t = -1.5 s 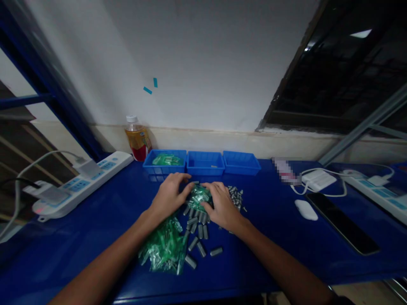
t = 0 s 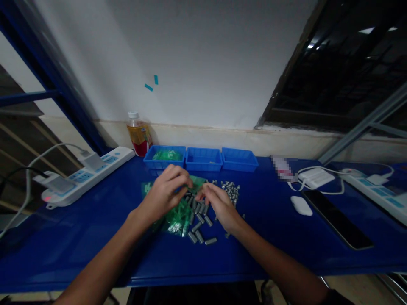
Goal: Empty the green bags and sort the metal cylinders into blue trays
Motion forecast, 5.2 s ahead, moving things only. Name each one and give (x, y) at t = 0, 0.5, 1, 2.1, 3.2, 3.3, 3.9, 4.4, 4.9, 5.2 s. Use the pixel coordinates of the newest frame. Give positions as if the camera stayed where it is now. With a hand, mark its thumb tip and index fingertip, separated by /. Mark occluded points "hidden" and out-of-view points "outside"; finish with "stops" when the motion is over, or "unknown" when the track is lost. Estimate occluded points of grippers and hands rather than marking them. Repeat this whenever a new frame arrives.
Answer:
small green plastic bag: (196, 183) (192, 174) (155, 186) (179, 151) hidden hidden hidden hidden hidden hidden
small green plastic bag: hidden (178, 204) (178, 204) (178, 204) (194, 169) (193, 150) (165, 154) hidden hidden hidden
small green plastic bag: hidden hidden hidden hidden (180, 175) (179, 182) (177, 182) (180, 180) (185, 145) (170, 152)
left hand: (188, 184)/(190, 189) (189, 167)/(183, 177) (154, 187)/(150, 180) (180, 148)/(177, 140) (184, 178)/(190, 173) (181, 177)/(185, 166) (181, 187)/(179, 176) (180, 181)/(181, 181) (176, 207)/(180, 193) (177, 211)/(175, 206)
right hand: (201, 190)/(195, 196) (204, 189)/(197, 179) (197, 205)/(193, 196) (205, 193)/(203, 189) (198, 165)/(199, 168) (199, 151)/(198, 152) (160, 153)/(173, 153) (192, 183)/(189, 190) (188, 145)/(186, 145) (178, 152)/(178, 149)

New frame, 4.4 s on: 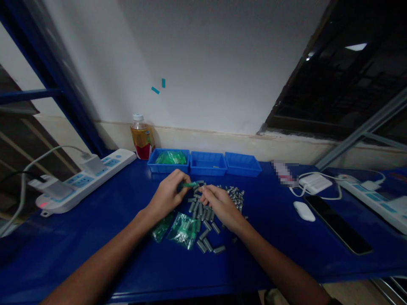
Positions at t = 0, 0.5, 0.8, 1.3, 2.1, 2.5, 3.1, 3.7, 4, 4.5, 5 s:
small green plastic bag: (188, 185) (191, 149) (174, 156) hidden hidden hidden hidden hidden hidden hidden hidden
small green plastic bag: (183, 230) (183, 230) (183, 226) (175, 173) (154, 147) (168, 155) hidden hidden hidden hidden hidden
small green plastic bag: (162, 228) (162, 228) (162, 228) (162, 228) (162, 228) (162, 228) (169, 220) (214, 191) (222, 173) (151, 147) (175, 156)
small green plastic bag: hidden hidden hidden hidden hidden hidden hidden (210, 197) (217, 187) (209, 186) (208, 187)
left hand: (188, 186)/(189, 186) (184, 213)/(187, 198) (185, 217)/(182, 212) (173, 173)/(168, 173) (155, 149)/(155, 140) (165, 158)/(163, 153) (176, 200)/(169, 205) (220, 183)/(216, 187) (215, 181)/(214, 172) (149, 148)/(145, 147) (170, 155)/(168, 147)
right hand: (202, 189)/(198, 195) (195, 149)/(192, 149) (183, 156)/(183, 152) (180, 156)/(182, 161) (211, 199)/(213, 183) (205, 208)/(201, 198) (198, 218)/(193, 211) (221, 181)/(216, 184) (223, 183)/(230, 173) (217, 186)/(216, 181) (210, 193)/(210, 182)

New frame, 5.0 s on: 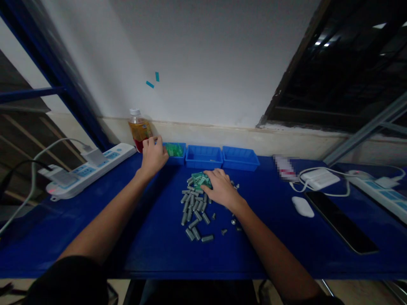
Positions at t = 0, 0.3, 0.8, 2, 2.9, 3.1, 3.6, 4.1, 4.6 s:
small green plastic bag: (201, 180) (200, 177) (169, 150) (174, 150) hidden hidden hidden hidden hidden
short metal cylinder: hidden hidden hidden hidden hidden hidden (190, 180) (195, 179) (212, 166)
left hand: (164, 148)/(163, 140) (192, 168)/(192, 172) (163, 149)/(162, 141) (171, 142)/(164, 139) (177, 157)/(174, 149) (178, 155)/(172, 142) (189, 184)/(195, 182) (190, 179)/(191, 178) (192, 182)/(194, 180)
right hand: (203, 185)/(203, 175) (208, 177)/(205, 165) (199, 185)/(196, 182) (203, 157)/(212, 149) (214, 159)/(218, 152) (221, 157)/(222, 153) (222, 167)/(223, 165) (200, 181)/(199, 175) (213, 169)/(211, 166)

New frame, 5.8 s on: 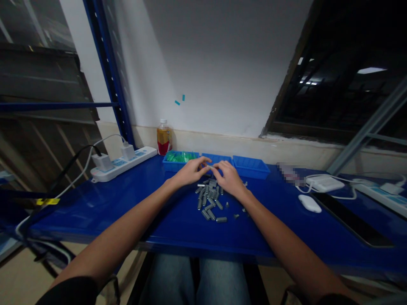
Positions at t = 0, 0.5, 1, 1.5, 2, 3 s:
short metal cylinder: (209, 166) (213, 165) (229, 163) hidden hidden hidden
short metal cylinder: hidden hidden hidden (209, 168) (211, 167) (230, 163)
left hand: (209, 167)/(211, 166) (210, 169)/(212, 170) (204, 178)/(204, 177) (209, 167)/(206, 165) (213, 170)/(213, 168) (202, 178)/(203, 179)
right hand: (212, 169)/(211, 170) (217, 166)/(217, 167) (227, 165)/(225, 167) (213, 171)/(212, 168) (215, 167)/(216, 172) (228, 164)/(226, 166)

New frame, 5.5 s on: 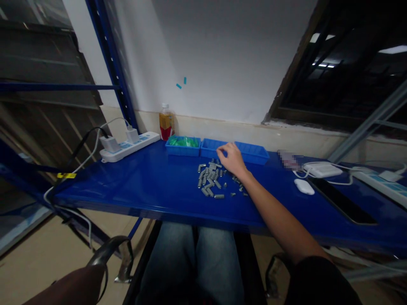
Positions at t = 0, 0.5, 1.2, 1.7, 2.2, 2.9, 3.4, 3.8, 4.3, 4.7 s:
short metal cylinder: hidden (201, 165) (217, 144) (223, 146) (228, 152) hidden hidden hidden hidden hidden
short metal cylinder: hidden hidden hidden hidden hidden hidden hidden (209, 153) (224, 151) (229, 152)
right hand: (217, 152)/(215, 154) (202, 165)/(199, 165) (218, 145)/(221, 145) (224, 148)/(223, 148) (227, 151)/(228, 153) (231, 157)/(228, 155) (229, 158)/(228, 152) (220, 156)/(219, 149) (225, 152)/(226, 153) (228, 152)/(228, 154)

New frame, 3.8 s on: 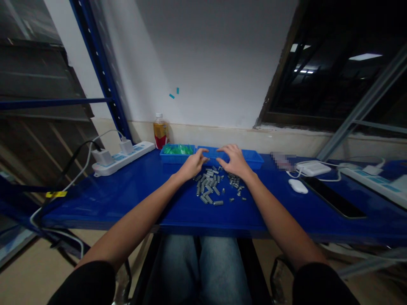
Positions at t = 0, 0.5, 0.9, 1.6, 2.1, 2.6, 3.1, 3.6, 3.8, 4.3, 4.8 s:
short metal cylinder: (206, 158) (220, 156) (225, 156) hidden hidden hidden hidden hidden hidden hidden hidden
short metal cylinder: hidden hidden (205, 169) (209, 158) (209, 157) (224, 156) (224, 156) hidden hidden hidden hidden
short metal cylinder: hidden hidden hidden hidden hidden (195, 178) (194, 178) (202, 163) (204, 162) (206, 159) (221, 156)
left hand: (206, 158)/(209, 153) (206, 166)/(209, 163) (203, 169)/(204, 169) (211, 162)/(211, 156) (205, 160)/(204, 166) (192, 178)/(199, 177) (195, 183)/(195, 179) (202, 163)/(197, 168) (204, 160)/(201, 168) (205, 159)/(205, 162) (201, 171)/(202, 170)
right hand: (217, 161)/(216, 154) (222, 157)/(223, 157) (225, 156)/(224, 158) (211, 157)/(211, 157) (212, 157)/(211, 157) (224, 155)/(226, 158) (224, 156)/(224, 158) (206, 165)/(205, 159) (205, 163)/(204, 164) (206, 162)/(204, 159) (221, 155)/(223, 157)

